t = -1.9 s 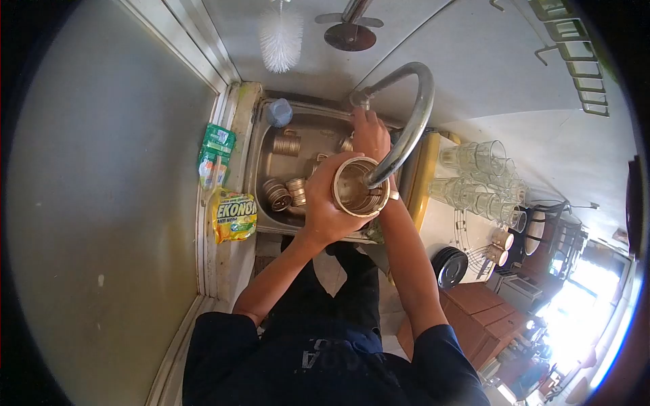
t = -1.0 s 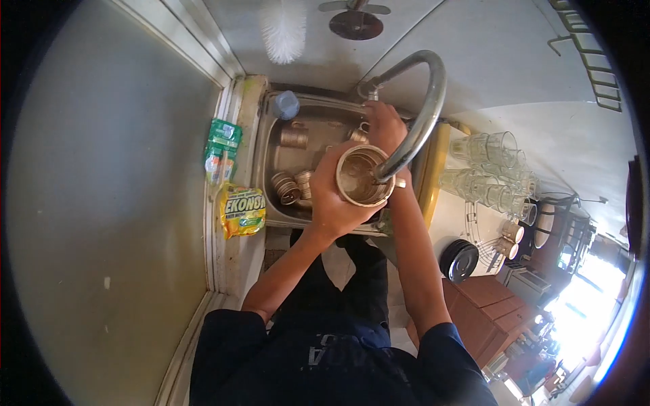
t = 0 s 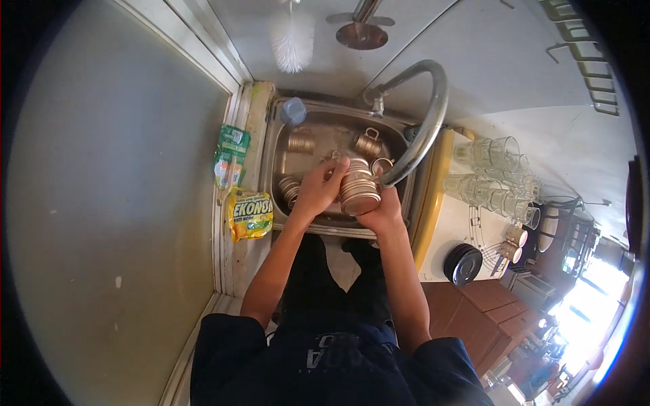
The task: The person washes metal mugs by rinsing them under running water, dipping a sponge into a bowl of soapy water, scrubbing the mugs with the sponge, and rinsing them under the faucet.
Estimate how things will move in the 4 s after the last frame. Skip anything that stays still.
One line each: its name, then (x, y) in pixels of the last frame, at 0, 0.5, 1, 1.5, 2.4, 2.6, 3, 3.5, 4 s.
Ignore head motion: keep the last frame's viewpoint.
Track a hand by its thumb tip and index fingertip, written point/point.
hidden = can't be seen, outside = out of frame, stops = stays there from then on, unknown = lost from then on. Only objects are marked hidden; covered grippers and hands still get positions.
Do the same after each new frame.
ribbed metal mug: (359, 188) (361, 185) (356, 175) (363, 155) (358, 170) (353, 177) (363, 179) (349, 183) (352, 175)
left hand: (345, 161)/(345, 170) (346, 163)/(355, 166) (343, 162)/(356, 164) (340, 134)/(359, 142) (333, 137)/(362, 150) (348, 156)/(356, 170) (349, 169)/(350, 171) (331, 161)/(347, 174) (336, 152)/(351, 165)
right hand: (377, 170)/(357, 166) (393, 167)/(361, 169) (381, 178)/(362, 171) (385, 154)/(365, 148) (372, 172)/(370, 166) (362, 183)/(365, 178) (368, 186)/(369, 172) (355, 192)/(358, 179) (358, 178)/(361, 162)

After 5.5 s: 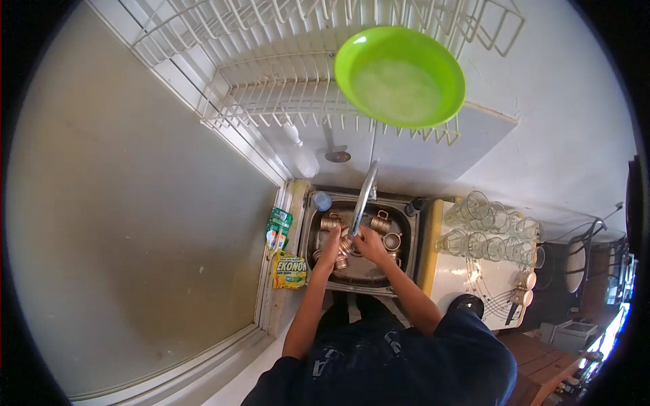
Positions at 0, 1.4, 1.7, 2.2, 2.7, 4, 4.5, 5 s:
left hand: (338, 227)/(344, 229) (339, 226)/(350, 227) (334, 227)/(347, 232) (332, 232)/(345, 234) (336, 233)/(348, 234) (333, 234)/(348, 238) (336, 234)/(356, 235) (336, 234)/(347, 235)
right hand: (350, 235)/(355, 233) (366, 226)/(357, 228) (354, 231)/(350, 234) (343, 249)/(348, 245) (365, 226)/(355, 232) (359, 230)/(353, 237) (348, 251)/(352, 247) (350, 252)/(353, 245)

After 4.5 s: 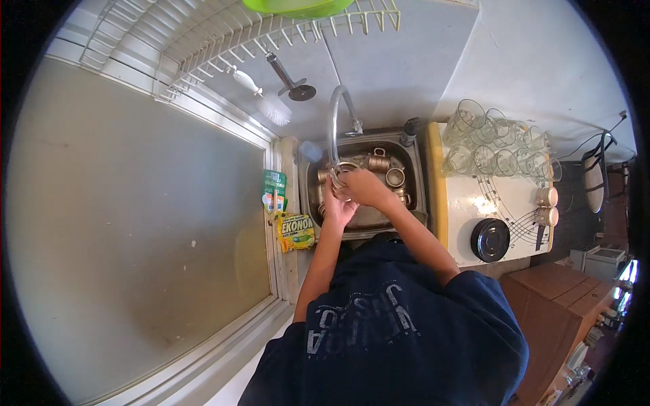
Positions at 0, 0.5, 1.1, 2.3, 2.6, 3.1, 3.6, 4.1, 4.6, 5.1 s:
ribbed metal mug: (343, 180) (342, 182) (334, 195) (341, 203) (337, 201) (325, 192) (327, 182) (325, 179) (325, 181) (311, 186)
green and yellow sponge: (418, 218) (418, 218) hidden (404, 209) (398, 171) (433, 45) outside outside outside outside
left hand: (325, 176)/(347, 172) (327, 177)/(339, 175) (325, 186)/(320, 193) (332, 194)/(329, 199) (327, 192)/(326, 198) (315, 183)/(317, 188) (315, 173)/(316, 180) (313, 170)/(315, 178) (315, 172)/(316, 177) (299, 178)/(307, 179)
right hand: (341, 189)/(345, 184) (344, 190)/(346, 183) (377, 135)/(353, 129) (397, 207)/(403, 198) (393, 167)/(394, 161) (439, 40)/(430, 24) outside outside outside outside

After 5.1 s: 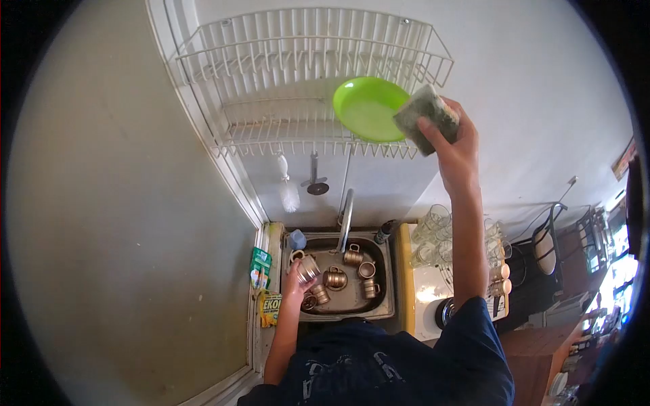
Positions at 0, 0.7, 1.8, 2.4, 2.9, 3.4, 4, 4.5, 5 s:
ribbed metal mug: (307, 268) (323, 256) (319, 256) (326, 257) (325, 259) (326, 261) (326, 261) (331, 262) (335, 267)
green and yellow sponge: (427, 119) (353, 253) (339, 256) (349, 258) (359, 262) (359, 271) (353, 265) (362, 270) (358, 272)
left hand: (298, 259)/(303, 262) (292, 250)/(313, 238) (299, 243)/(308, 238) (310, 241)/(316, 236) (323, 259)/(312, 239) (326, 262)/(312, 240) (307, 245)/(322, 243) (321, 252)/(321, 241) (321, 252)/(327, 242)
right hand: (423, 119)/(428, 103) (360, 264)/(350, 244) (332, 283)/(325, 268) (330, 285)/(330, 263) (356, 250)/(337, 263) (372, 226)/(330, 249) (350, 291)/(343, 256) (367, 272)/(339, 258) (350, 319)/(338, 277)

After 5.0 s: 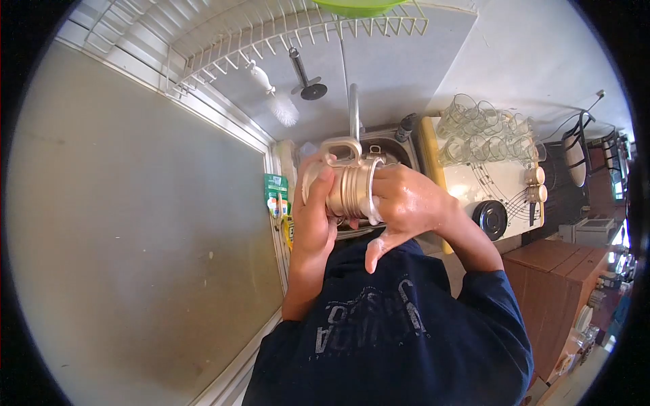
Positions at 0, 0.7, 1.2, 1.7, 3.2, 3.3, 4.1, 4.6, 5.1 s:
ribbed metal mug: (345, 189) (353, 189) (366, 190) (368, 186) (364, 181) (361, 180) (363, 193) (356, 167) (362, 188)
green and yellow sponge: (377, 193) (395, 206) (396, 209) (394, 207) (385, 206) (397, 192) (380, 169) (355, 211) (387, 180)
left hand: (322, 172)/(330, 156) (351, 191)/(331, 158) (368, 196)/(350, 156) (359, 173)/(364, 156) (366, 189)/(357, 149) (360, 185)/(350, 150) (332, 151)/(358, 151) (331, 137)/(364, 151) (348, 137)/(379, 152)
right hand: (373, 263)/(351, 201) (396, 263)/(351, 198) (422, 144)/(359, 166) (424, 183)/(369, 179) (402, 181)/(365, 174) (382, 189)/(368, 177) (371, 194)/(370, 161) (371, 217)/(357, 201) (379, 200)/(372, 183)

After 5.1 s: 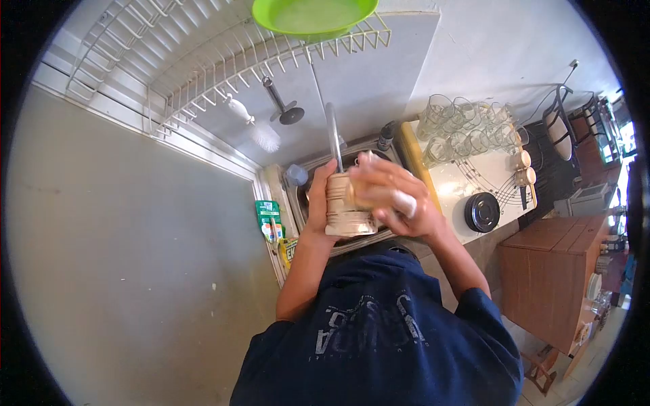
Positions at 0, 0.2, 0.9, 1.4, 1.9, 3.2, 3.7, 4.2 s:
ribbed metal mug: (348, 205) (353, 191) (350, 202) (358, 211) (360, 197) (365, 205) (366, 207) (361, 199)
green and yellow sponge: (370, 195) (350, 243) (369, 240) (376, 196) (355, 244) (377, 179) (376, 180) (373, 224)
left hand: (328, 158)/(360, 168) (331, 158)/(362, 171) (336, 162)/(367, 180) (335, 166)/(371, 177) (340, 166)/(374, 180) (347, 184)/(358, 186) (361, 204)/(363, 191) (349, 194)/(362, 178)
right hand: (365, 215)/(355, 200) (359, 248)/(346, 235) (370, 245)/(358, 221) (371, 223)/(365, 198) (366, 252)/(357, 230) (382, 195)/(373, 171) (387, 182)/(374, 170) (379, 232)/(375, 211)

